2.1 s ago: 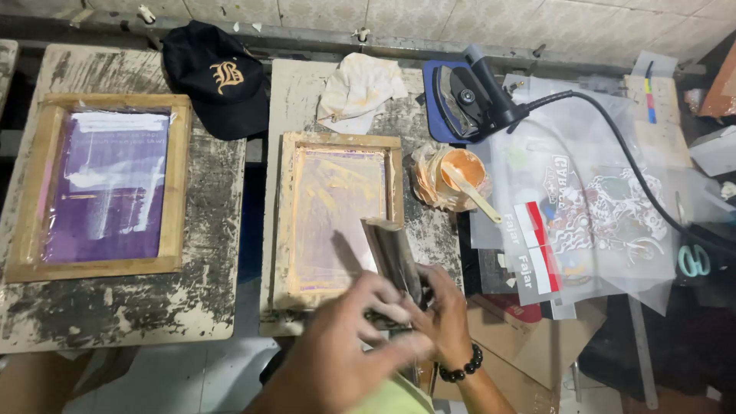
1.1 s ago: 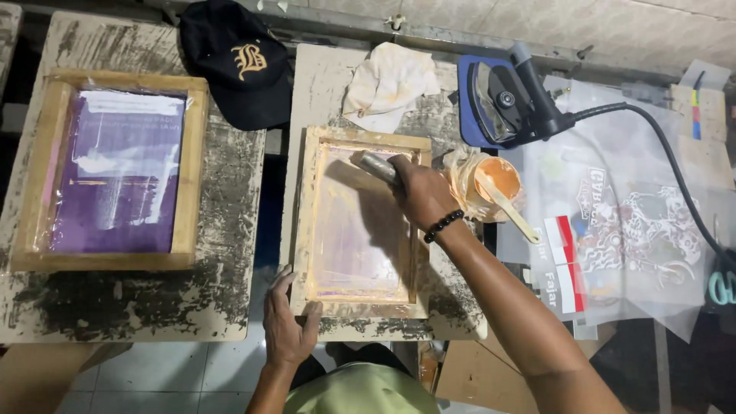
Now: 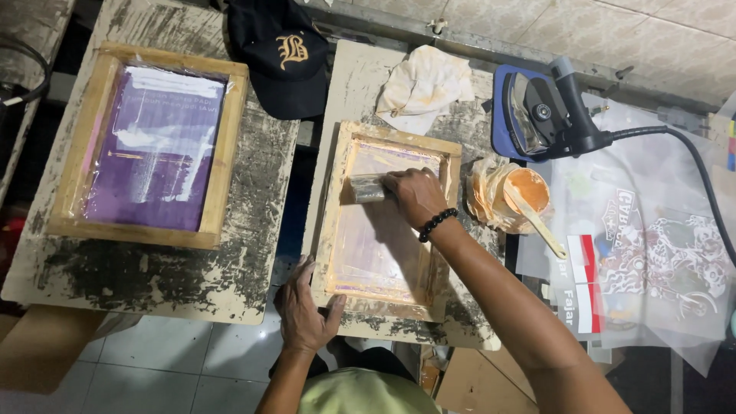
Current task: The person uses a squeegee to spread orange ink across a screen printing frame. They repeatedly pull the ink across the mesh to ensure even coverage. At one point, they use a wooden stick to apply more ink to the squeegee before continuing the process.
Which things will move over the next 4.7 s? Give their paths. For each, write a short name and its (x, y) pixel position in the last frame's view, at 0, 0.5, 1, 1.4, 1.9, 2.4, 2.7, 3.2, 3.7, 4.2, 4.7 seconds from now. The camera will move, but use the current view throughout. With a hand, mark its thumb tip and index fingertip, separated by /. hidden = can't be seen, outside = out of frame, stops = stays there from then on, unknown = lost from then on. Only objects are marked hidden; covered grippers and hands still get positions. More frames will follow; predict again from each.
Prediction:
metal-handled squeegee: (378, 187) (390, 180) (391, 179) (391, 215) (390, 211) (384, 225) (396, 187) (388, 167) (392, 185) (393, 167) (383, 216)
right hand: (391, 182)/(389, 189) (401, 189)/(398, 188) (405, 174)/(403, 181) (404, 206)/(407, 222) (398, 205)/(396, 206) (394, 222)/(398, 239) (394, 197)/(397, 183) (405, 163)/(402, 171) (397, 185)/(400, 189) (410, 168)/(407, 178) (397, 217)/(388, 215)

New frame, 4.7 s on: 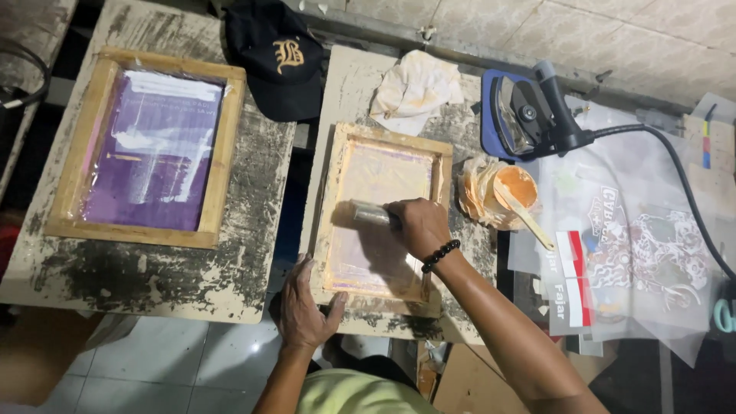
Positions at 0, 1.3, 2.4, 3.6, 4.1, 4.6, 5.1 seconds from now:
metal-handled squeegee: (381, 215) (390, 190) (381, 203) (388, 191) (387, 181) (370, 229) (371, 227)
right hand: (394, 216)/(385, 214) (403, 186)/(397, 191) (394, 199)/(385, 199) (397, 188)/(390, 188) (406, 175)/(395, 172) (381, 227)/(377, 221) (377, 227)/(375, 218)

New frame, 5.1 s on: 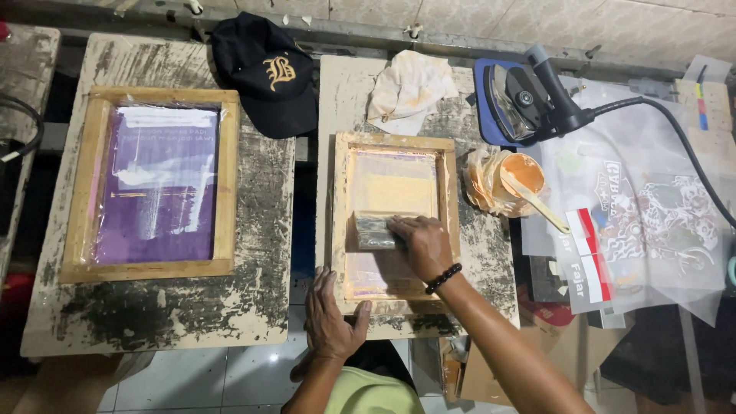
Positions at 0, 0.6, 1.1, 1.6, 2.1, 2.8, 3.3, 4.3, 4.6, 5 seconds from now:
metal-handled squeegee: (385, 231) (386, 218) (386, 226) (389, 175) (394, 194) (385, 165) (393, 198) (382, 217) (393, 194) (386, 211)
right hand: (391, 230)/(388, 221) (393, 217)/(391, 209) (394, 231)/(390, 213) (404, 167)/(400, 173) (403, 191)/(396, 183) (405, 160)/(397, 168) (405, 193)/(397, 187) (395, 213)/(391, 207) (403, 186)/(395, 183) (403, 204)/(393, 197)

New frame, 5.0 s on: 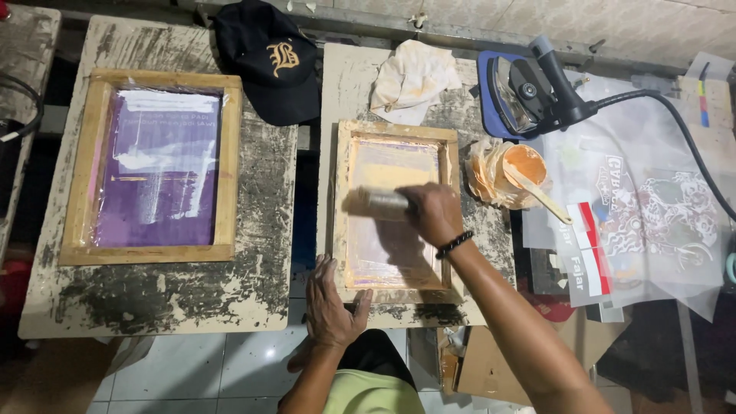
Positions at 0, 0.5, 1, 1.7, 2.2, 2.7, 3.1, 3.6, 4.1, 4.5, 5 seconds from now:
metal-handled squeegee: (390, 202) (388, 211) (392, 185) (395, 167) (397, 183) (397, 171) (391, 201) (405, 208) (396, 196) (406, 150) (399, 191)
right hand: (406, 195)/(396, 188) (396, 206)/(393, 199) (403, 183)/(393, 178) (411, 165)/(402, 163) (412, 191)/(403, 180) (411, 182)/(410, 177) (408, 208)/(403, 201) (421, 222)/(418, 204) (413, 202)/(404, 190) (418, 164)/(415, 150) (412, 211)/(395, 185)

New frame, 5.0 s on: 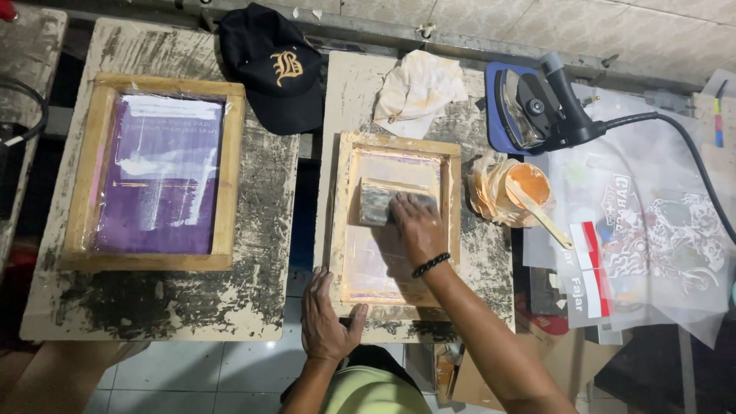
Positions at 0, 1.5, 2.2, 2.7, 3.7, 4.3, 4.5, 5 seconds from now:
metal-handled squeegee: (396, 204) (399, 186) (396, 198) (395, 177) (384, 240) (391, 244) (396, 195) (397, 193)
right hand: (409, 224)/(392, 198) (414, 181)/(407, 189) (401, 197)/(399, 188) (412, 177)/(407, 180) (400, 234)/(388, 227) (409, 239)/(406, 244) (403, 203)/(400, 199) (416, 190)/(411, 200)

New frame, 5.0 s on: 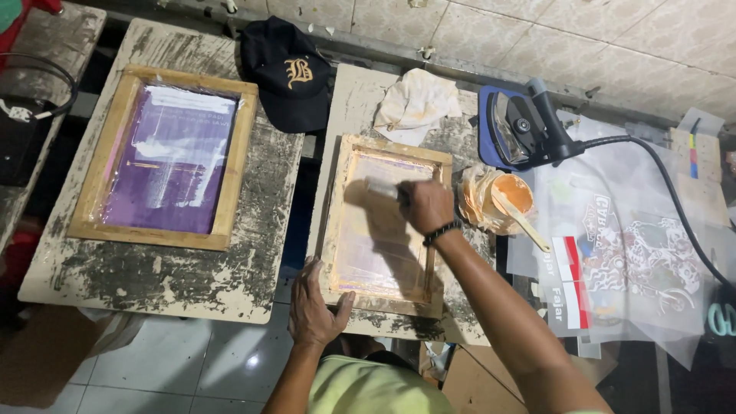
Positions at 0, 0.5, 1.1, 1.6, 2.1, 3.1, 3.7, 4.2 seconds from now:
metal-handled squeegee: (391, 192) (378, 233) (423, 238) (392, 268) (345, 247) (354, 251) (356, 258) (359, 273)
wooden ink stick: (522, 221) (522, 221) (522, 221) (522, 221) (521, 221) (452, 309) (448, 310) (451, 287)
left hand: (350, 293)/(319, 261) (351, 292)/(320, 259) (351, 297)/(318, 262) (384, 299)/(378, 273) (337, 236)/(337, 234) (332, 232)/(336, 236) (335, 242)/(341, 245) (339, 256)/(343, 239)
right hand: (409, 190)/(404, 200) (395, 247)/(393, 243) (439, 254)/(432, 229) (393, 288)/(393, 266) (518, 237)/(549, 220) (494, 324)/(480, 309) (490, 324)/(475, 309) (488, 307)/(479, 289)

